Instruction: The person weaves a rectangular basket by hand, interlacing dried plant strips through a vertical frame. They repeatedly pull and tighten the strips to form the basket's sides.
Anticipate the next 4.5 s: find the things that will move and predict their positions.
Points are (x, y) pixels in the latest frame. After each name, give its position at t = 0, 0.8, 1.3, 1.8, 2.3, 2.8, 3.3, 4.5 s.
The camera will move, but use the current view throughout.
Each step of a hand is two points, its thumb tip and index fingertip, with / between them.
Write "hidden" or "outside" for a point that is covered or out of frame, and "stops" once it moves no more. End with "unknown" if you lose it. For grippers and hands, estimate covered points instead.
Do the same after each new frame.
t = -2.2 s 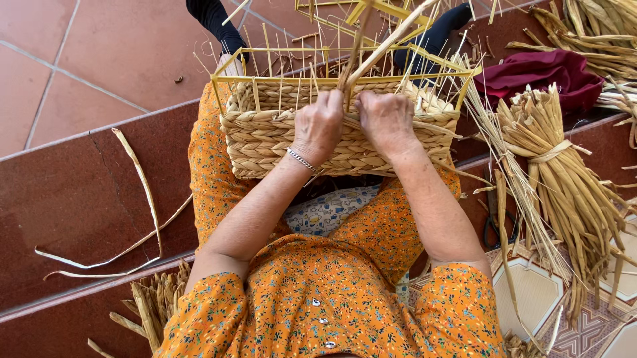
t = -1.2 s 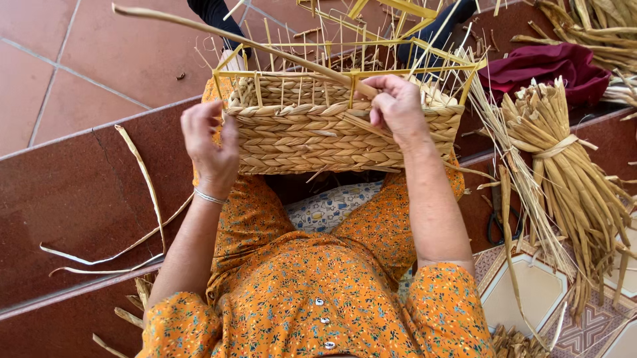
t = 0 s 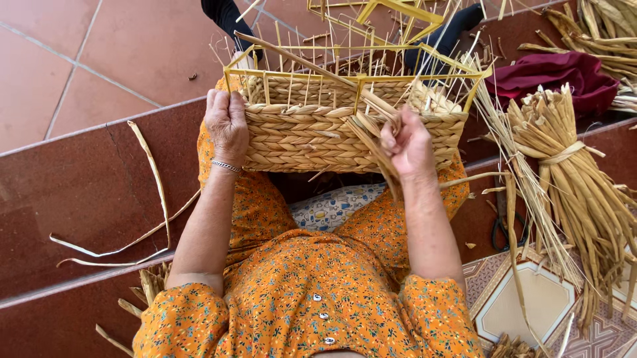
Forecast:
stiff tan dried plant strip: (314, 68) (335, 88) (380, 150) (461, 161) (438, 157) (434, 178) hidden hidden
left hand: (234, 91)/(238, 100) (227, 72)/(224, 83) (224, 71)/(223, 83) (230, 66)/(225, 71) (352, 101)/(346, 108) (360, 117)/(356, 111) (365, 129)/(361, 115) (370, 121)/(386, 111)
right hand: (400, 107)/(390, 118) (385, 135)/(374, 141) (393, 154)/(386, 154) (475, 168)/(453, 161) (399, 168)/(408, 160) (371, 148)/(375, 140) (389, 111)/(390, 111) (391, 148)/(397, 142)

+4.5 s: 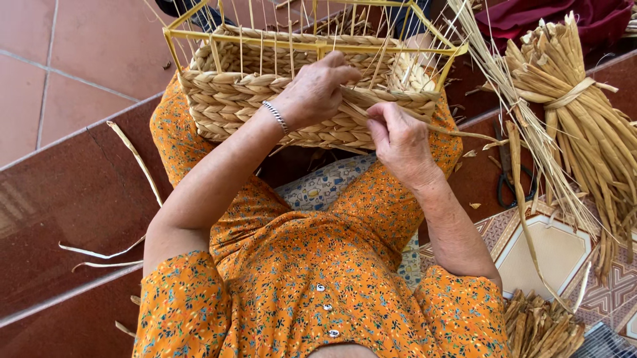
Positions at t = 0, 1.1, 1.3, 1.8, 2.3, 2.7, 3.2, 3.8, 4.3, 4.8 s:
rectangular woven basket with yellow frame: (311, 86) (308, 86) (309, 85) (309, 86) (309, 84) (309, 86) (310, 84) (331, 78) (310, 82) (309, 82)
long dried plant strip with thin curved tail: (523, 214) (523, 214) (523, 214) (523, 214) (523, 214) (523, 214) (523, 214) (541, 224) (532, 157) (492, 105)
left hand: (344, 91)/(359, 76) (342, 96)/(339, 89) (348, 79)/(344, 58) (357, 84)/(370, 76) (365, 115)/(372, 90) (366, 104)/(369, 88) (372, 74)/(369, 71) (375, 81)/(375, 71) (363, 95)/(362, 93) (354, 107)/(357, 104)
right hand: (368, 117)/(373, 110) (360, 88)/(375, 89) (370, 99)/(379, 100) (377, 114)/(384, 105) (382, 85)/(389, 89) (384, 88)/(401, 84) (419, 114)/(428, 117) (519, 142)/(526, 143) (439, 110)/(450, 111) (376, 87)/(396, 88)

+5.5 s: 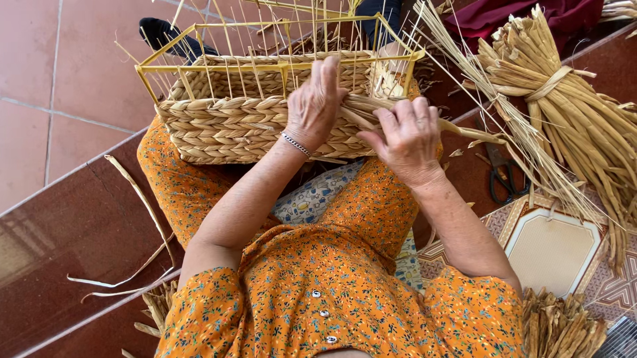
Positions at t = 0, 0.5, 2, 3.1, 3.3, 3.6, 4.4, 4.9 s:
long dried plant strip with thin curved tail: (443, 125) (455, 134) (443, 177) (502, 115) (500, 112) (499, 114) (490, 118) (492, 125)
left hand: (339, 86)/(331, 64) (349, 106)/(359, 92) (361, 94)/(360, 80) (374, 108)/(373, 94) (365, 114)/(366, 106) (364, 101)/(360, 101) (375, 94)/(380, 80) (388, 115)/(390, 99)
right hand: (366, 128)/(383, 114) (376, 114)/(382, 103) (385, 135)/(395, 121) (400, 91)/(408, 81) (387, 99)/(402, 91) (386, 97)/(402, 99) (383, 130)/(403, 109) (394, 94)/(399, 92)

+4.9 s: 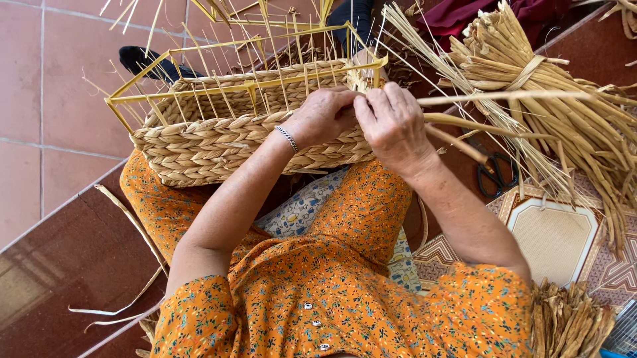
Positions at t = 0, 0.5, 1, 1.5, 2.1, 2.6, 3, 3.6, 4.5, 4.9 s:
long dried plant strip with thin curved tail: (453, 120) (460, 135) (466, 150) (474, 141) (494, 138) (490, 108) (522, 43) (395, 18) (281, 50) hidden
left hand: (359, 119)/(359, 103) (365, 111)/(362, 97) (359, 102)/(348, 97) (358, 94)/(349, 100) (359, 96)/(354, 97) (352, 117)/(355, 107) (374, 107)/(367, 99) (367, 112)/(359, 92) (247, 188)/(248, 181) (187, 185)/(181, 178)
right hand: (360, 99)/(365, 96) (370, 96)/(376, 90) (371, 100)/(388, 97) (387, 97)/(399, 94) (406, 125)/(413, 122) (404, 99)/(411, 96) (411, 68)/(416, 71) (373, 77)/(376, 67) (391, 75)/(385, 85) (426, 75)/(408, 87)

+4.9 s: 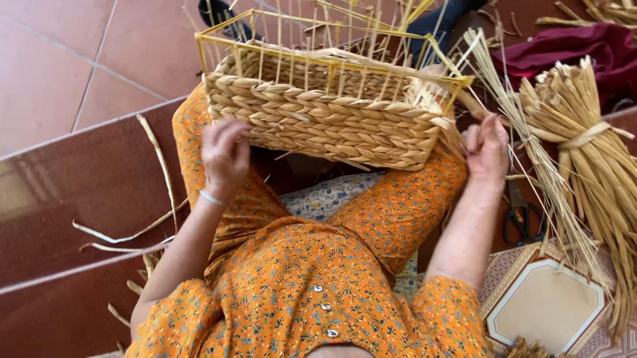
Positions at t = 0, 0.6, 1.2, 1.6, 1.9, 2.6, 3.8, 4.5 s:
rectangular woven basket with yellow frame: (326, 101) (320, 93) (310, 90) (308, 83) (317, 83) (369, 83) (357, 97) (380, 105)
left hand: (246, 135)/(244, 125) (220, 75)/(206, 63) (219, 63)/(208, 53) (304, 84)/(306, 70) (438, 115)/(434, 112) (376, 53)/(355, 71) (280, 97)/(283, 106) (303, 109)/(308, 114)
right hand: (509, 113)/(485, 117) (494, 138)/(485, 137) (531, 156)/(510, 153) (583, 196)/(588, 187) (594, 215)/(607, 220) (540, 180)/(536, 181) (477, 158)/(462, 157) (476, 187)/(469, 201)

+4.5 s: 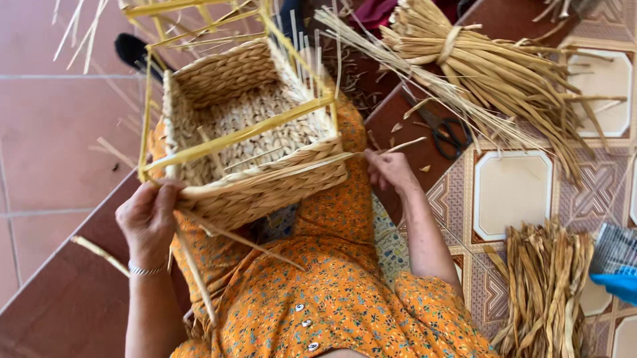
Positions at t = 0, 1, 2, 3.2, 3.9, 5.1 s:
rectangular woven basket with yellow frame: (249, 134) (240, 130) (241, 142) (231, 145) (231, 145) (212, 138)
tied bundle of thick dried strips: (483, 65) (494, 77) (468, 195) (411, 172) stops
flat tapered dried plant strip: hidden hidden hidden (365, 187) (214, 251) (198, 192)
left hand: (168, 186)/(177, 187) (156, 185)/(165, 186) (156, 189)/(168, 193) (308, 223)/(306, 214) (197, 277)/(188, 266) (156, 200)/(161, 196)
right hand: (371, 148)/(375, 161) (473, 74)/(484, 51) (404, 180)/(408, 179) (381, 173)/(372, 173) (228, 249)/(220, 243) (151, 220)/(137, 215)

